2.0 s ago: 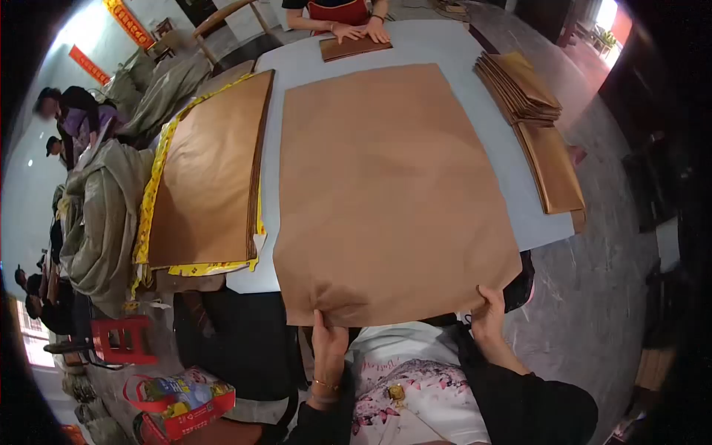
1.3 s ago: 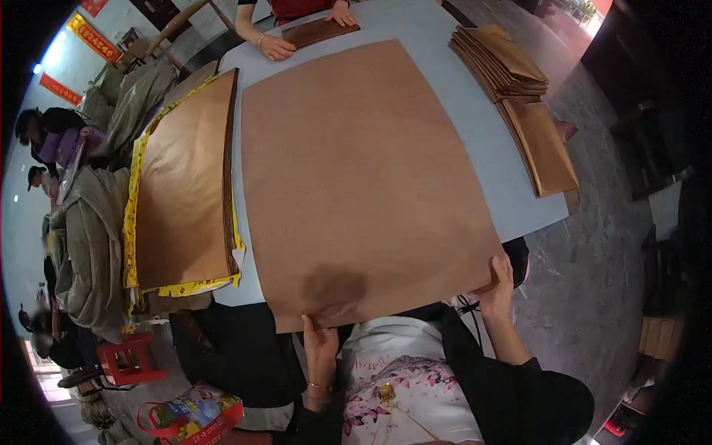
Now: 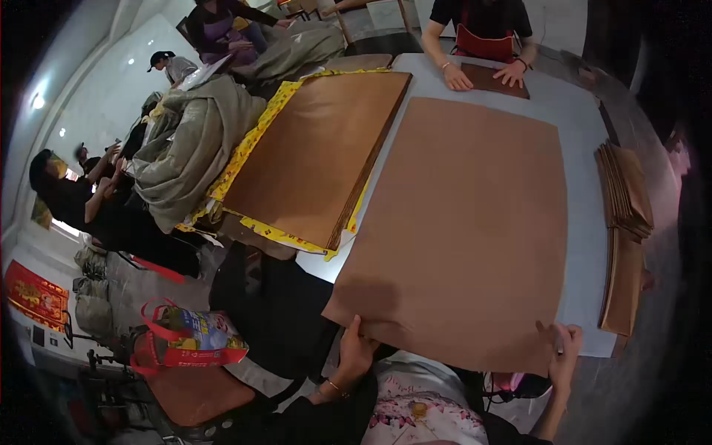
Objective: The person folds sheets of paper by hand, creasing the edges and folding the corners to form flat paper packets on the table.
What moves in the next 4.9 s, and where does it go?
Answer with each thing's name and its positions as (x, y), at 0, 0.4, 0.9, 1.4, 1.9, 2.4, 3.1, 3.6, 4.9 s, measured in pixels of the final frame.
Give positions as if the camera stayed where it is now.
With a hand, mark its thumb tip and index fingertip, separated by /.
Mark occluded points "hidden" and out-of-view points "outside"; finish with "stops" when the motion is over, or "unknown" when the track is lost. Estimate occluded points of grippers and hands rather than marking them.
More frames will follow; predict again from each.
large gold-brown paper sheet: (467, 234) (469, 233) (467, 226) (478, 227) (471, 226) (471, 225) (478, 242) (481, 241) (475, 235)
left hand: (354, 317)/(365, 310) (352, 316)/(363, 310) (338, 307)/(353, 308) (353, 234)/(355, 228) (368, 255)/(366, 257) (373, 260)/(370, 261) (367, 270)/(362, 273) (367, 261)/(363, 270) (366, 267)/(363, 267)
right hand: (554, 342)/(555, 326) (553, 319)/(544, 313) (555, 317)/(554, 319) (562, 289)/(557, 294) (567, 287)/(564, 290) (573, 280)/(567, 285) (568, 291)/(568, 299) (570, 299)/(566, 315) (572, 296)/(568, 306)

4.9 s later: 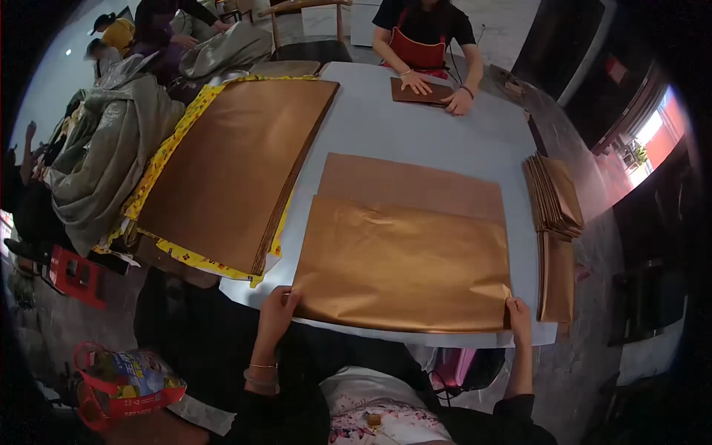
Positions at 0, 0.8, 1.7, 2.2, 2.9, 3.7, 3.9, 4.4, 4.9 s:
large gold-brown paper sheet: (407, 250) (408, 252) (414, 262) (416, 263) (414, 259) (409, 259) (409, 259) (414, 261) (415, 261)

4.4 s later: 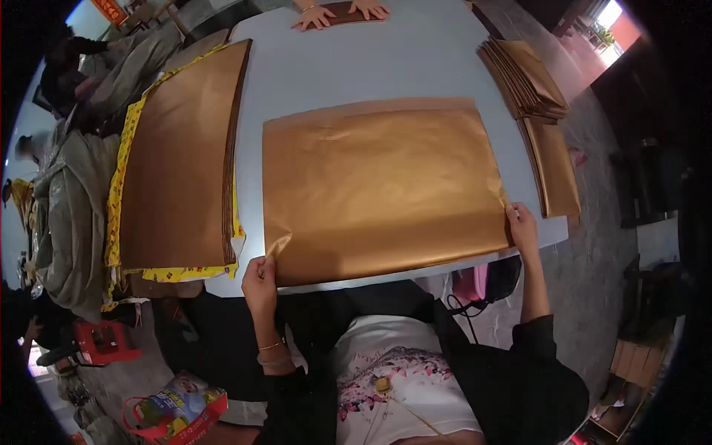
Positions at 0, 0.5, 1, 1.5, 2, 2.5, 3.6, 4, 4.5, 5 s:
left hand: (269, 257)/(270, 260) (271, 254)/(271, 258) (269, 257)/(268, 262) (271, 255)/(269, 260) (270, 256)/(266, 254) (272, 254)/(267, 253) (272, 252)/(268, 255) (274, 253)/(267, 252) (276, 253)/(268, 240) (275, 252)/(266, 241)
right hand: (509, 206)/(510, 207) (506, 208)/(508, 215) (505, 203)/(506, 206) (502, 200)/(508, 205) stops

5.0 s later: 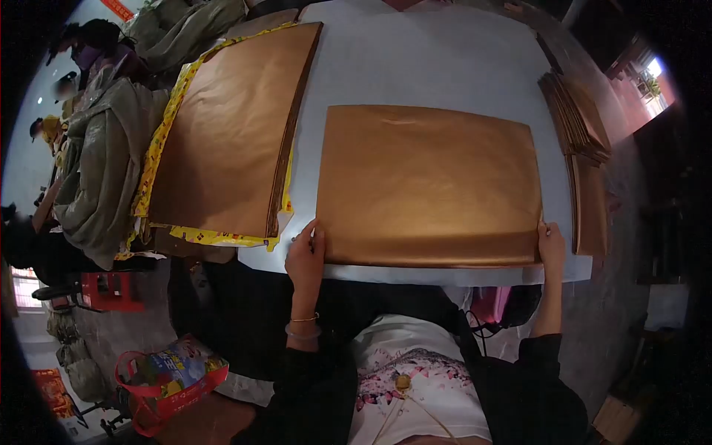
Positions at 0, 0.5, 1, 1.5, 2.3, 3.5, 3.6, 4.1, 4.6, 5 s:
large gold-brown paper sheet: (432, 184) (433, 187) (434, 189) (436, 191) (428, 189) (438, 199) (438, 197) (441, 202) (437, 205) (437, 208)
left hand: (321, 233)/(314, 221) (337, 243)/(323, 223) (336, 243)/(321, 224) (335, 240)/(318, 222) stops
right hand: (541, 224)/(546, 231) (541, 224)/(546, 230) (546, 209)/(556, 212) (331, 157)/(338, 131) (517, 140)/(527, 133) (466, 187)/(483, 169) (505, 190)/(521, 176) (413, 186)/(431, 164) (340, 216)/(350, 191) (382, 227)/(393, 201)

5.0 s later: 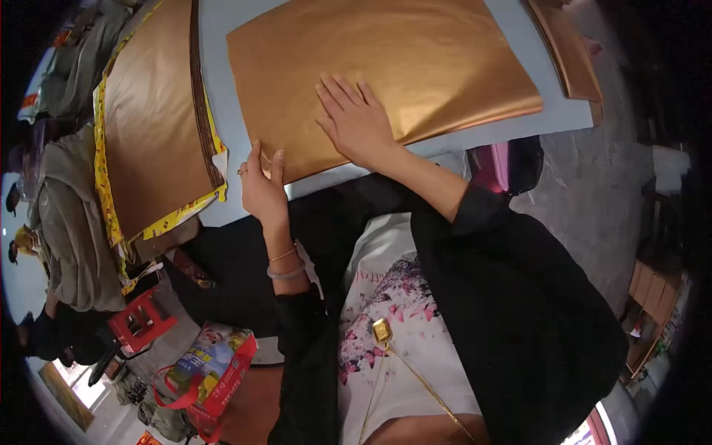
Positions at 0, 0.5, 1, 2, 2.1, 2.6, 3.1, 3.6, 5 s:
large gold-brown paper sheet: (378, 76) (384, 77) (384, 66) (361, 65) (363, 64) (369, 71) (368, 82) (352, 92) (385, 56)
left hand: (281, 152)/(257, 144) (281, 151)/(258, 143) (279, 152)/(256, 145) (274, 178)/(248, 165) (273, 179)/(248, 167) (419, 125)/(384, 91) (492, 93)/(447, 63) (329, 128)/(287, 122) (302, 139)/(272, 123)
right hand: (322, 119)/(322, 86) (426, 88)/(431, 60) (504, 82)/(510, 60) (505, 79)/(507, 55) stops

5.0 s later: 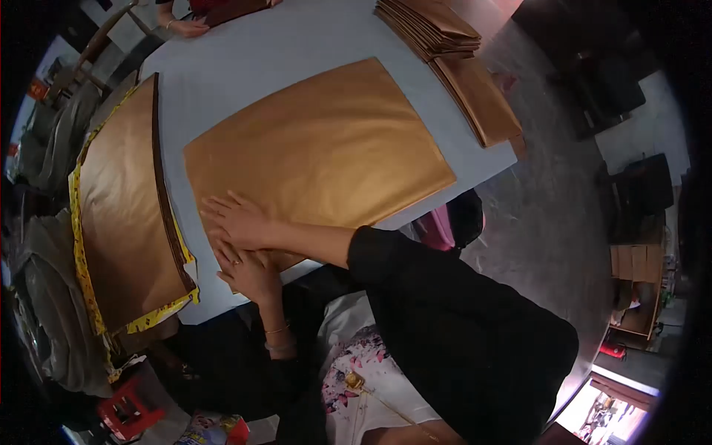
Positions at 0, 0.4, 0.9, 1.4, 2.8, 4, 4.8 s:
large gold-brown paper sheet: (314, 161) (312, 164) (307, 165) (307, 168) (309, 176) (306, 181) (294, 177)
right hand: (221, 230)/(210, 209) (357, 102)/(364, 84) (214, 193)/(205, 169) (311, 88)/(315, 73) (329, 150)/(337, 121) (413, 162)/(419, 138) (416, 160)/(422, 136)

